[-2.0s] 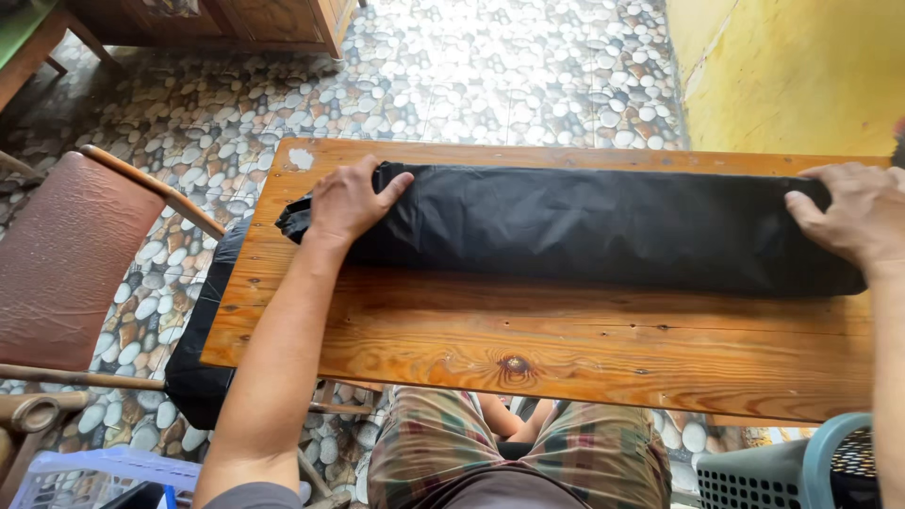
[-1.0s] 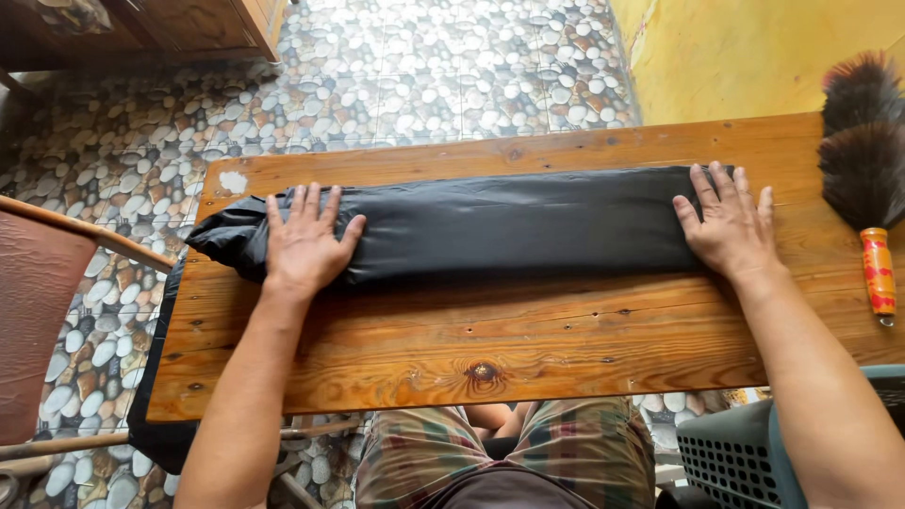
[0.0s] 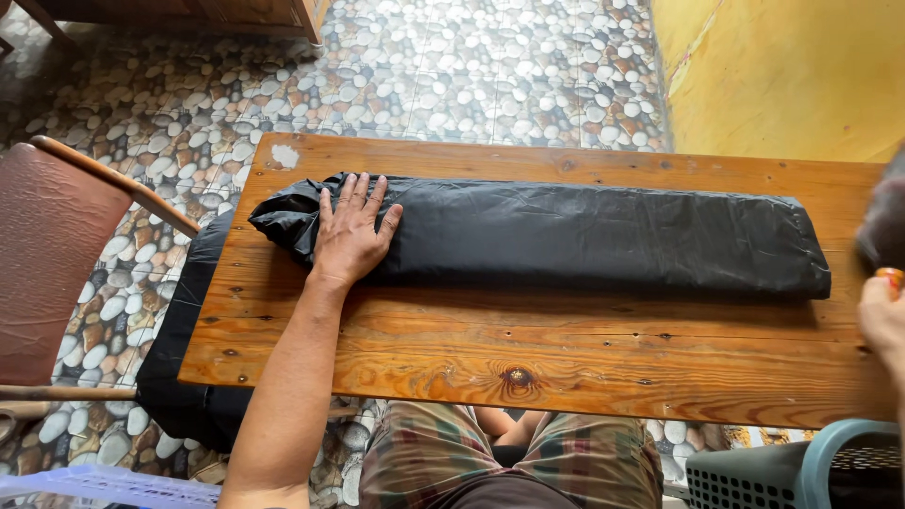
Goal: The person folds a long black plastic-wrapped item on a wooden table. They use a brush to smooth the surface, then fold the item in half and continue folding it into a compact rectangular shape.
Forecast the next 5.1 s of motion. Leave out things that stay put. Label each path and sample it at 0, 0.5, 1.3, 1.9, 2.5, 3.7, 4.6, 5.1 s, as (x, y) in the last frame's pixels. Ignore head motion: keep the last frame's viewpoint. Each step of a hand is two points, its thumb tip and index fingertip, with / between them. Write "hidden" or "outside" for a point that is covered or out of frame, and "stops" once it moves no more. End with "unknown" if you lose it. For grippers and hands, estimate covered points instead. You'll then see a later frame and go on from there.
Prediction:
long black plastic bundle: (544, 235) (553, 232) (570, 242) (559, 236) (551, 231) (538, 233) (543, 229) (535, 234)
feather duster with orange handle: (885, 233) (571, 281) (515, 291) (399, 289) (444, 287) (898, 232) stops
left hand: (401, 209)/(384, 179) (397, 209)/(384, 178) (293, 175)/(296, 166) (269, 175)/(276, 187) (338, 187)/(331, 178) (454, 203)/(434, 174) (439, 219)/(412, 179) (425, 219)/(405, 185)
right hand: (870, 272)/(892, 262) (625, 401)/(620, 344) (520, 397)/(533, 370) (422, 404)/(425, 353) (497, 392)/(494, 351) (734, 207)/(759, 185) (692, 216)/(712, 190) (731, 221)/(763, 199)

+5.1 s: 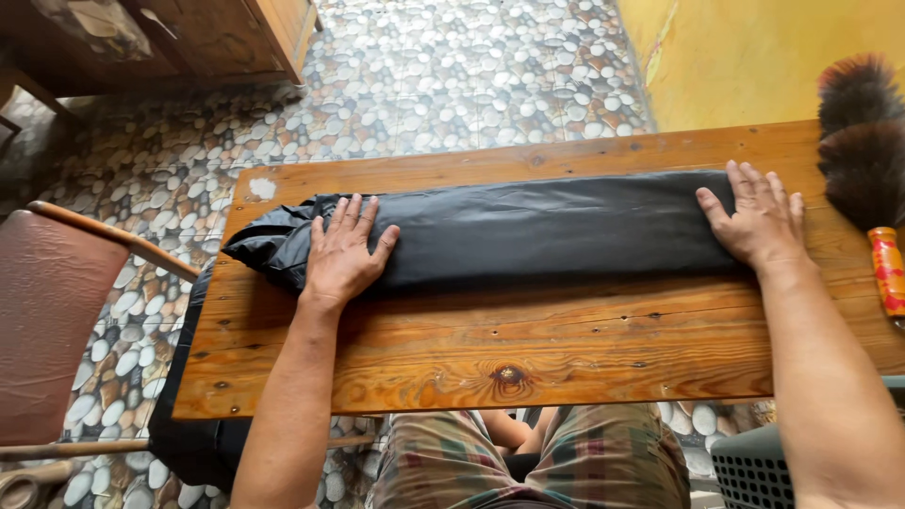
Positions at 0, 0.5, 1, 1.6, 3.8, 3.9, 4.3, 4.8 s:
long black plastic bundle: (509, 232) (526, 243) (545, 239) (539, 239) (546, 240) (548, 240) (539, 242) (526, 243)
feather duster with orange handle: (868, 181) (868, 181) (868, 181) (868, 181) hidden hidden (478, 295) (515, 291)
left hand: (396, 232)/(375, 201) (392, 238)/(380, 207) (396, 238)/(381, 211) (398, 239)/(383, 213) (382, 225)/(373, 204) (380, 224)/(371, 203) (369, 224)/(359, 200) (254, 199)/(275, 201)
right hand: (701, 193)/(732, 167) (720, 201)/(743, 176) (434, 253)/(435, 215) (471, 246)/(479, 210) unknown

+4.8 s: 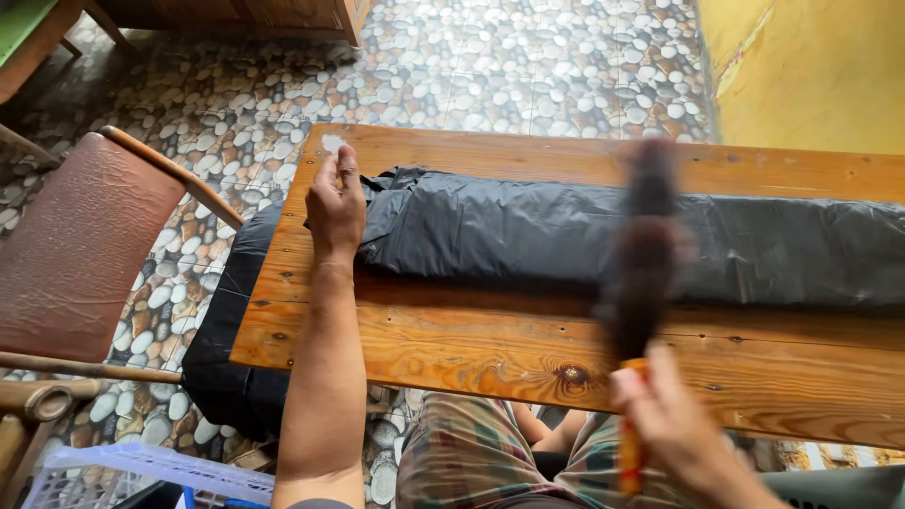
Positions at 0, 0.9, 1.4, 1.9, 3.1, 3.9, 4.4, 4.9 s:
long black plastic bundle: (615, 240) (633, 249) (641, 248) (632, 242) (608, 239) (620, 243) stops
feather duster with orange handle: (639, 290) (894, 214) hidden hidden hidden hidden hidden hidden
left hand: (346, 153)/(359, 158) (359, 168)/(357, 178) (368, 162)/(353, 158) (392, 210)/(372, 188) (361, 229)/(317, 237) (399, 247)/(361, 215) (402, 253)/(361, 212) (407, 255)/(329, 247)
right hand: (625, 377)/(633, 356) (852, 285)/(877, 252) unknown

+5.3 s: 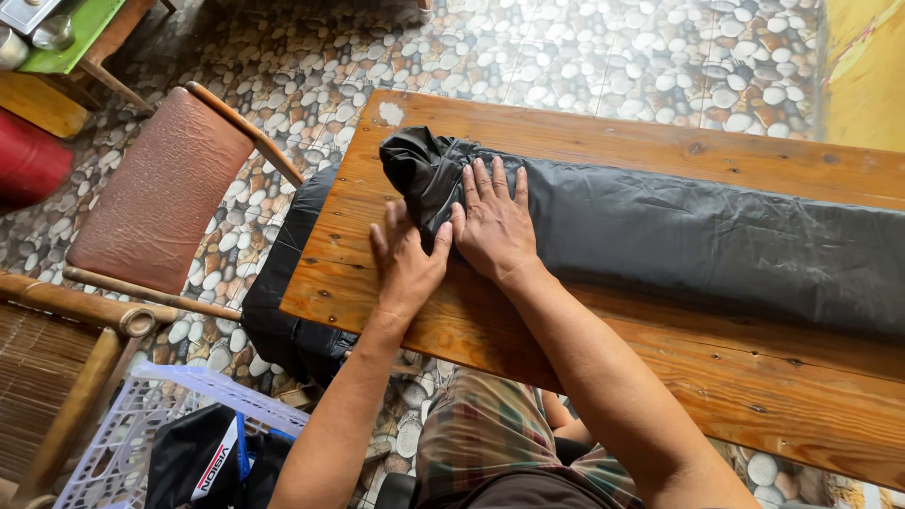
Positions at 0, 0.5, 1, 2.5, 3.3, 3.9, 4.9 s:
long black plastic bundle: (673, 242) (675, 241) (687, 241) (714, 243) (725, 246) (738, 247) (749, 250)
left hand: (452, 222)/(410, 203) (451, 208)/(429, 178) (451, 228)/(468, 186) (524, 228)/(525, 184) (455, 188)/(439, 155) (493, 204)/(470, 201) (514, 217)/(488, 179)
right hand: (452, 209)/(468, 171) (454, 211)/(466, 172) (489, 194)/(488, 156) (479, 210)/(497, 163) (491, 205)/(506, 169) (500, 201)/(514, 168) (552, 168)/(545, 149)

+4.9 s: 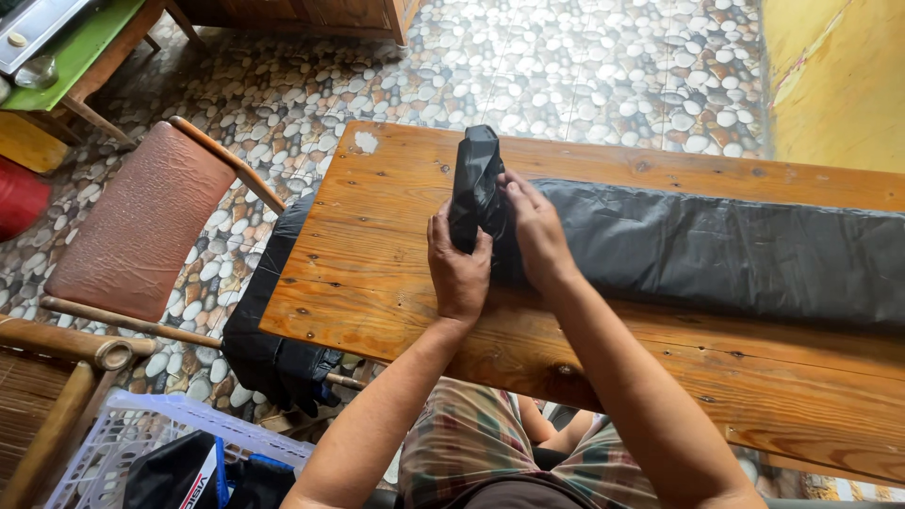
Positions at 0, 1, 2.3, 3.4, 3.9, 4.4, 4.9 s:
long black plastic bundle: (686, 252) (715, 253) (718, 254) (714, 248) stops
left hand: (478, 231)/(452, 197) (525, 271)/(535, 215) (523, 189)/(504, 195) (536, 181)/(513, 173) (582, 225)/(580, 191) (585, 231)/(579, 198) (606, 242)/(594, 201)
right hand: (510, 185)/(504, 169) (559, 200)/(575, 190) (584, 207)/(592, 208) (588, 212)/(598, 192) (590, 217)/(599, 193) (577, 238)/(593, 208) (614, 233)/(622, 203)

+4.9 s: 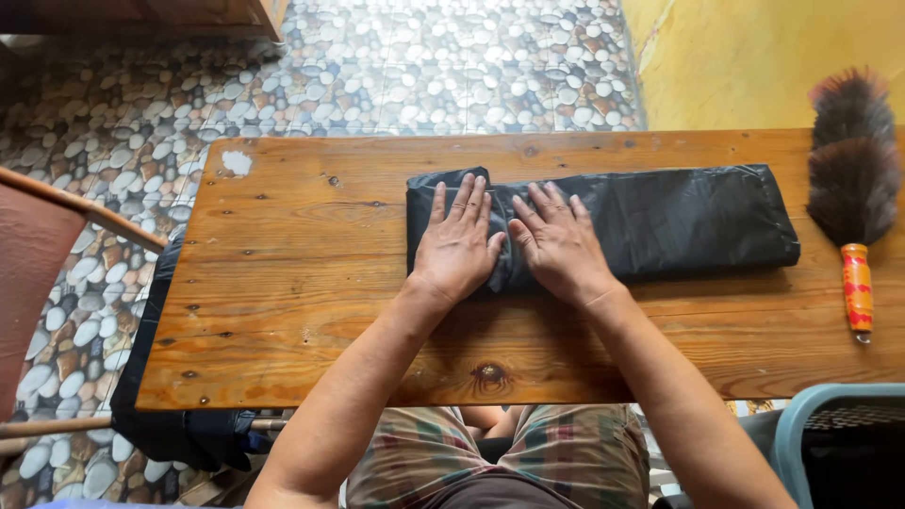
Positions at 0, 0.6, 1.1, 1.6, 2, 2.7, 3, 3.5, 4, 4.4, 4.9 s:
left hand: (506, 237)/(488, 197) (503, 235)/(486, 199) (498, 229)/(485, 193) (497, 232)/(488, 195) (503, 236)/(489, 198) (507, 238)/(489, 202) (503, 233)/(489, 200) (421, 188)/(397, 179) (434, 185)/(417, 197) (429, 186)/(411, 190) (450, 193)/(430, 165)
right hand: (511, 228)/(515, 196) (610, 213)/(631, 186) (505, 252)/(507, 225) (502, 261)/(496, 238) (515, 270)/(506, 270) (596, 261)/(609, 227) (504, 297)/(500, 252) (500, 300)/(493, 262) (500, 304)/(494, 266) (490, 303)/(484, 258) (486, 298)/(477, 253)

